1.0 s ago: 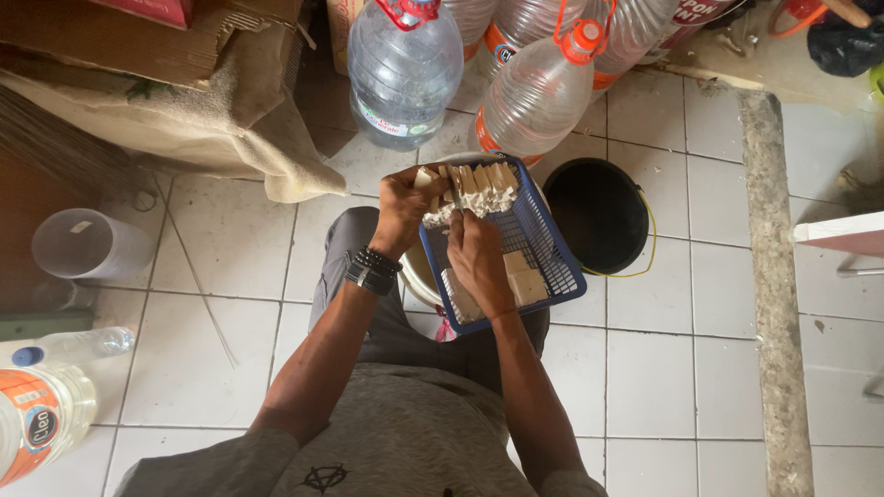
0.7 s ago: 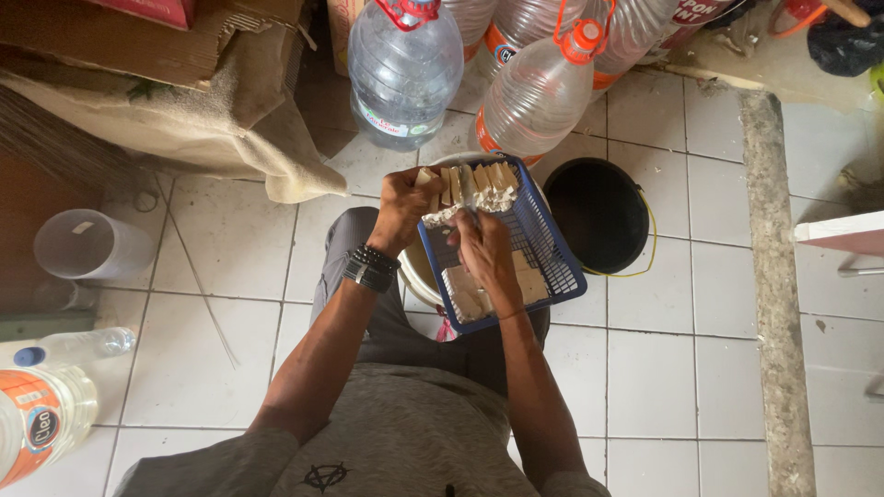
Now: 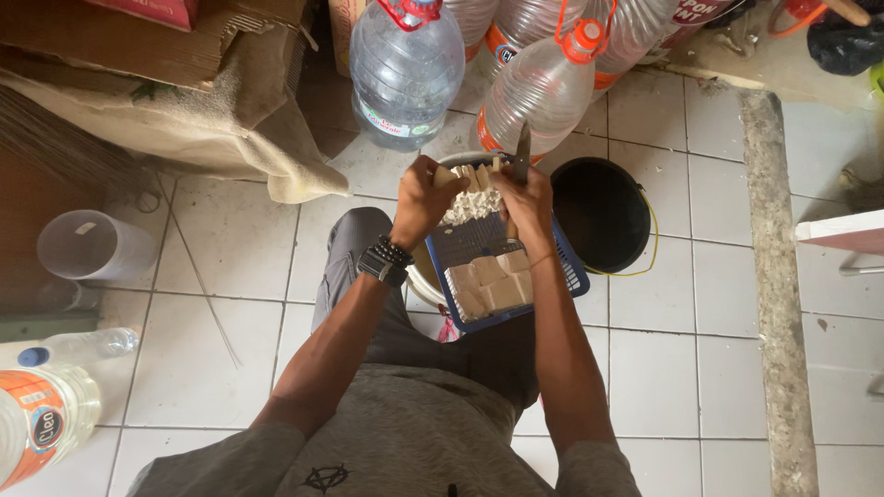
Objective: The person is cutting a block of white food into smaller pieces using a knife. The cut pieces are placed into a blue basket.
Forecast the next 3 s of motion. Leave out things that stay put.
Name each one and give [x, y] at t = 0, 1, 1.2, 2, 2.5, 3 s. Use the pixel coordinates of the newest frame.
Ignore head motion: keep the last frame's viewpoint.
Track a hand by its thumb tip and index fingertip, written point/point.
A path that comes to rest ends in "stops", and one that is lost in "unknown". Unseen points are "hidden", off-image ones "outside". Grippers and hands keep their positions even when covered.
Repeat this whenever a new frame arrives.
small kitchen knife: [521, 159] [459, 198] [457, 198] [468, 202] [464, 198] [496, 192]
piece of white tofu: [443, 177] [442, 178] [443, 181] [434, 191] [427, 185] [435, 183]
left hand: [465, 180]/[446, 176] [444, 184]/[457, 165] [448, 186]/[462, 167] [431, 188]/[451, 171] [457, 188]/[457, 169] [454, 189]/[460, 176]
right hand: [492, 176]/[496, 177] [451, 223]/[452, 236] [452, 226]/[449, 232] [464, 222]/[461, 235] [463, 223]/[466, 239] [481, 205]/[483, 222]

